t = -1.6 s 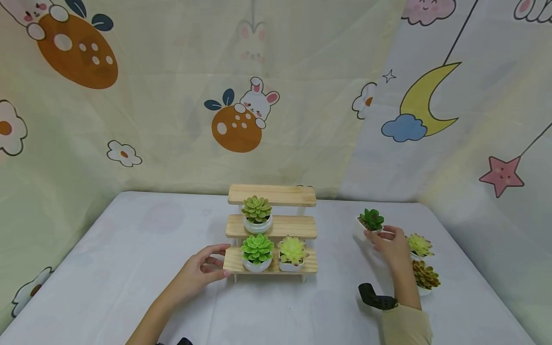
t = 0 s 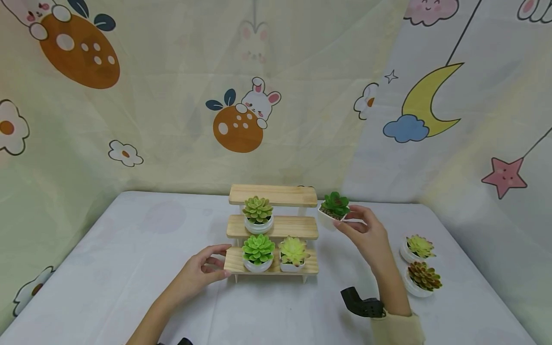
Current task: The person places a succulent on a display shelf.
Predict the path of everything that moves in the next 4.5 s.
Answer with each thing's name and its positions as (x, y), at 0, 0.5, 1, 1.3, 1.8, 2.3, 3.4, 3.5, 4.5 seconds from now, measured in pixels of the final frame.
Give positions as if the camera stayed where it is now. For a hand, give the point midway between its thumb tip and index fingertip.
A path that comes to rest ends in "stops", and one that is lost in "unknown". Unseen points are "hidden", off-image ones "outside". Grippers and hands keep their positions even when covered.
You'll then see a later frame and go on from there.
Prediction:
dark green succulent in square white pot: (333, 210) (316, 214) (303, 216) (298, 216) (292, 216) stops
right hand: (346, 215) (327, 218) (315, 219) (310, 218) (303, 218) (304, 220) (360, 219) (372, 222) (432, 253)

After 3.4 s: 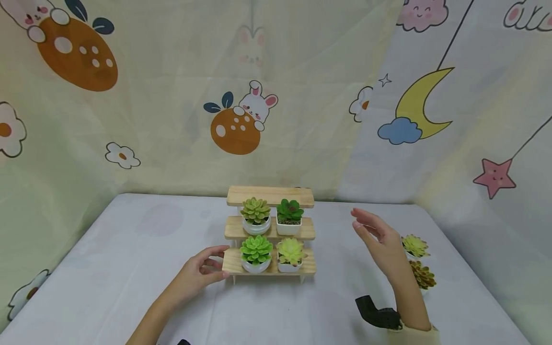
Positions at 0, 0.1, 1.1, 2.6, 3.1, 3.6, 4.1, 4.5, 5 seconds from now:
reddish-brown succulent in round white pot: (421, 277) (421, 277) (421, 277) (416, 278) (414, 276) (411, 276) (408, 273) (405, 266) (389, 248)
right hand: (356, 219) (368, 221) (426, 251) (425, 281) (422, 279) (418, 278) (415, 275) (411, 267) (395, 250)

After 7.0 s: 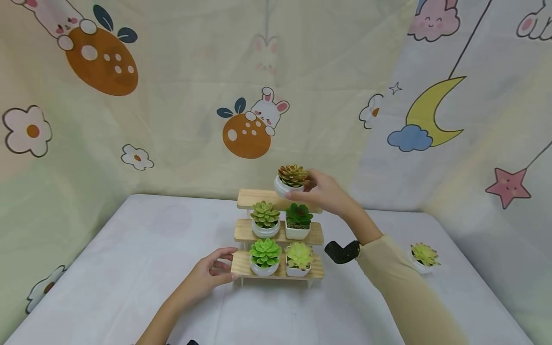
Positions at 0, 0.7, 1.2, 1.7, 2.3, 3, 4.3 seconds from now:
reddish-brown succulent in round white pot: (292, 180) (272, 182) (270, 184) stops
right hand: (294, 187) (274, 188) (271, 192) (271, 190) (275, 188) (309, 196) (403, 228)

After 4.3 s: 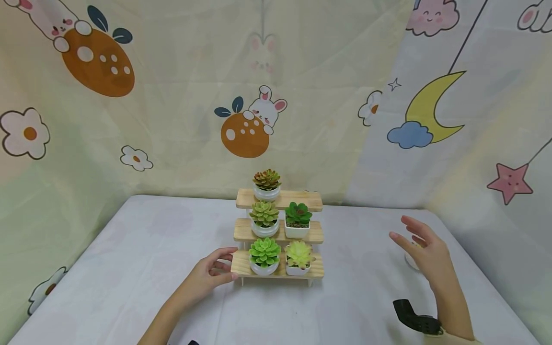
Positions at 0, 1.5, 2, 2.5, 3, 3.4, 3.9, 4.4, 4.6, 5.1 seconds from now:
pale green succulent in round white pot: (414, 260) (414, 260) (418, 257) (422, 254) (422, 254) (421, 253) (419, 252) (416, 246) (414, 244) (407, 236)
right hand: (403, 226) (441, 253) unknown

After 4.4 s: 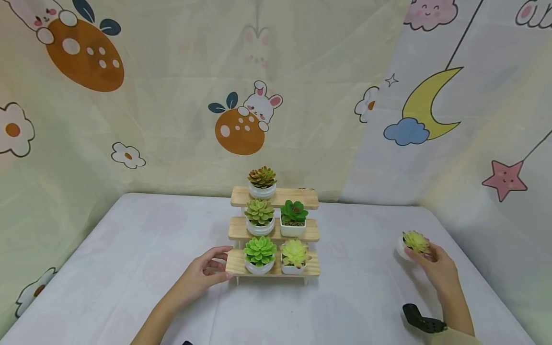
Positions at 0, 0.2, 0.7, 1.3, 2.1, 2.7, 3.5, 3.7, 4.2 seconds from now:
pale green succulent in round white pot: (413, 245) (411, 242) (404, 235) (395, 225) (366, 201) (325, 191) (305, 186) (301, 185) (297, 184)
right hand: (425, 247) (423, 244) (415, 238) (403, 228) (374, 201) (330, 191) (310, 184) (306, 183) (301, 183)

